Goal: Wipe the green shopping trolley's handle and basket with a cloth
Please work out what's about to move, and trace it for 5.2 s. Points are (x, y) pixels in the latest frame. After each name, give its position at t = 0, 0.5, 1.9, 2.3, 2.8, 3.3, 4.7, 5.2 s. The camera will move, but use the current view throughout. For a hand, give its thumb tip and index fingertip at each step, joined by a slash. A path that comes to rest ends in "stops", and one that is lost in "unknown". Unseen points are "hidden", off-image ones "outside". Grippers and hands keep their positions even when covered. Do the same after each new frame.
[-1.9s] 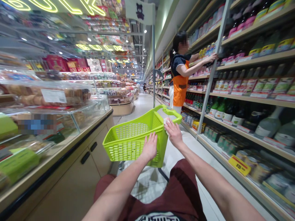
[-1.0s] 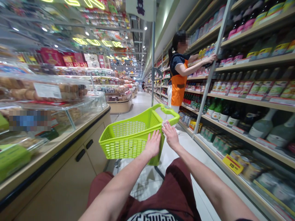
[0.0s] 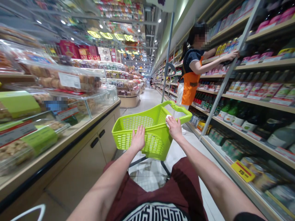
green shopping trolley: (149, 130) (148, 129) (152, 126) (153, 125) (154, 126) (156, 126) (151, 126) (154, 127)
white patterned cloth: (168, 118) (165, 115) (146, 129) (146, 130) (150, 134) (159, 135) (144, 134) (144, 134)
left hand: (141, 139)/(143, 128) (138, 141)/(138, 129) (139, 147)/(136, 134) (138, 148)/(137, 135) (141, 147)/(143, 135) (147, 149)/(148, 137) (140, 148)/(141, 134) (139, 147)/(141, 135)
right hand: (170, 125)/(165, 119) (167, 124)/(162, 119) (149, 135)/(144, 130) (145, 136)/(144, 133) (154, 139)/(151, 138) (159, 141)/(155, 136) (147, 141)/(142, 135) (147, 142)/(142, 136)

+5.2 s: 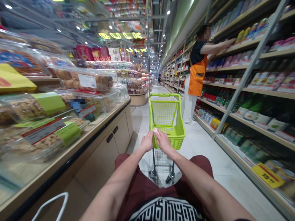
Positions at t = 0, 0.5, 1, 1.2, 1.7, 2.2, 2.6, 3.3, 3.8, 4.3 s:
white patterned cloth: (155, 131) (168, 131) (177, 136) (166, 136) (167, 133) (155, 131) (167, 126) (177, 132) (161, 149) (150, 142)
left hand: (151, 143)/(152, 131) (155, 142)/(156, 131) (154, 143)/(158, 133) (159, 143)/(161, 134) (170, 131)/(170, 133) (159, 129)/(161, 129) (160, 115)/(155, 110) (167, 132)/(162, 123) (163, 140)/(165, 145) (152, 148)/(149, 144)
right hand: (158, 138)/(154, 132) (170, 139)/(165, 133) (181, 139)/(178, 133) (173, 139)/(169, 133) (169, 131)/(167, 126) (157, 140)/(155, 128) (172, 134)/(167, 122) (180, 139)/(175, 130) (163, 156)/(159, 142) (156, 143)/(151, 140)

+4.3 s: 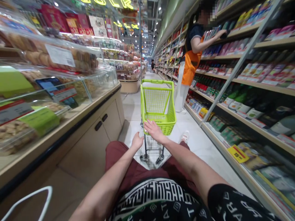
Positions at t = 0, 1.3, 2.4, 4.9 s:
green shopping trolley: (158, 112) (163, 111) (165, 111) hidden
white patterned cloth: (142, 131) (157, 139) (172, 130) hidden
left hand: (144, 136)/(141, 132) (156, 146)/(155, 134) (168, 142)/(172, 131) unknown
right hand: (148, 131)/(143, 128) (160, 139)/(157, 136) (175, 135)/(171, 129) unknown

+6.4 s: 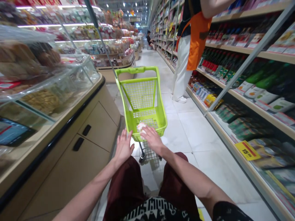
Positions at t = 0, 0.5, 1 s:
green shopping trolley: (143, 109) (140, 113) (140, 115)
white patterned cloth: (142, 128) (138, 132) (123, 139)
left hand: (132, 144)/(132, 132) (133, 140)/(129, 130) (123, 142)/(122, 136)
right hand: (146, 137)/(141, 135) (142, 140)/(137, 132) (140, 145)/(139, 137)

